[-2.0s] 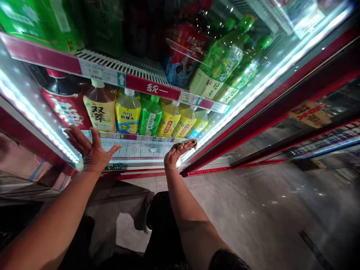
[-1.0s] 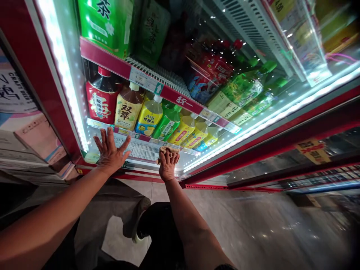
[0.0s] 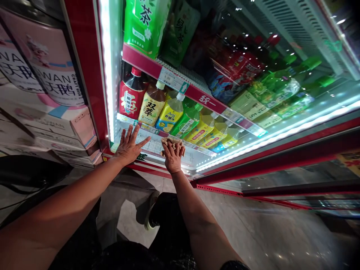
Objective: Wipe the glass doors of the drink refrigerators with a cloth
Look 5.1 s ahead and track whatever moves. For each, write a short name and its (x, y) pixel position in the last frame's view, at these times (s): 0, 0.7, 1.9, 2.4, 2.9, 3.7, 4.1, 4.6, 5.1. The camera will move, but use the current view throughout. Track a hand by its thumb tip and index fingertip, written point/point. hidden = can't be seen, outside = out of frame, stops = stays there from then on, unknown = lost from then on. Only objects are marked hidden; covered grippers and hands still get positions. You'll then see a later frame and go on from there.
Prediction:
small beige and brown cloth: (173, 146) (176, 140) (140, 131) (125, 126) (111, 124) (125, 139) (141, 142) (154, 147) (166, 150)
left hand: (140, 148)/(152, 137) (131, 145)/(141, 131) (114, 134)/(122, 124) (102, 129)/(104, 111) (95, 123)/(100, 107) (111, 136)/(110, 115) (122, 143)/(115, 120) (132, 148)/(125, 128) (138, 152)/(143, 136)
right hand: (168, 155)/(162, 145) (166, 147)/(164, 137) (138, 141)/(128, 130) (124, 136)/(112, 126) (111, 134)/(101, 126) (120, 145)/(113, 138) (140, 149)/(131, 142) (152, 155)/(144, 148) (164, 159)/(157, 151)

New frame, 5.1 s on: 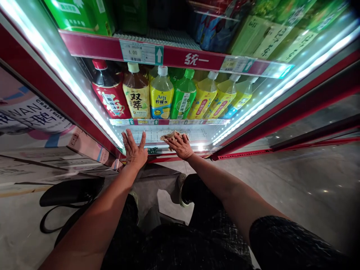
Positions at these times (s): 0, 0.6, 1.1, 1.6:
small beige and brown cloth: (174, 137) (180, 140) (189, 140) (201, 138)
left hand: (146, 150)/(144, 133) (151, 151)/(149, 133) (153, 150)/(155, 134) (157, 149)/(156, 133)
right hand: (175, 147)/(164, 142) (182, 149)/(173, 144) (190, 148)/(181, 142) (192, 145)/(193, 137)

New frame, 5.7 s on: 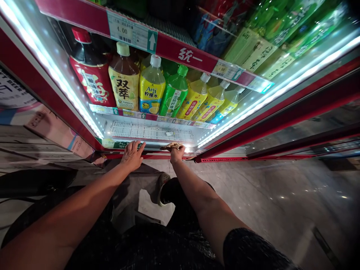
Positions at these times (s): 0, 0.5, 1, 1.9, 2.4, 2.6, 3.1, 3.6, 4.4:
small beige and brown cloth: hidden hidden (160, 149) (147, 143) (141, 142) (136, 146) (128, 149) (118, 149) hidden

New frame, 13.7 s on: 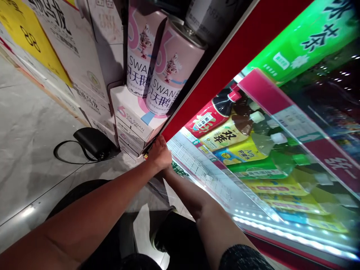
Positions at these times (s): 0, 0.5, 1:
small beige and brown cloth: hidden (182, 127) (186, 148)
left hand: (168, 152)/(162, 137) (167, 132)/(169, 138) unknown

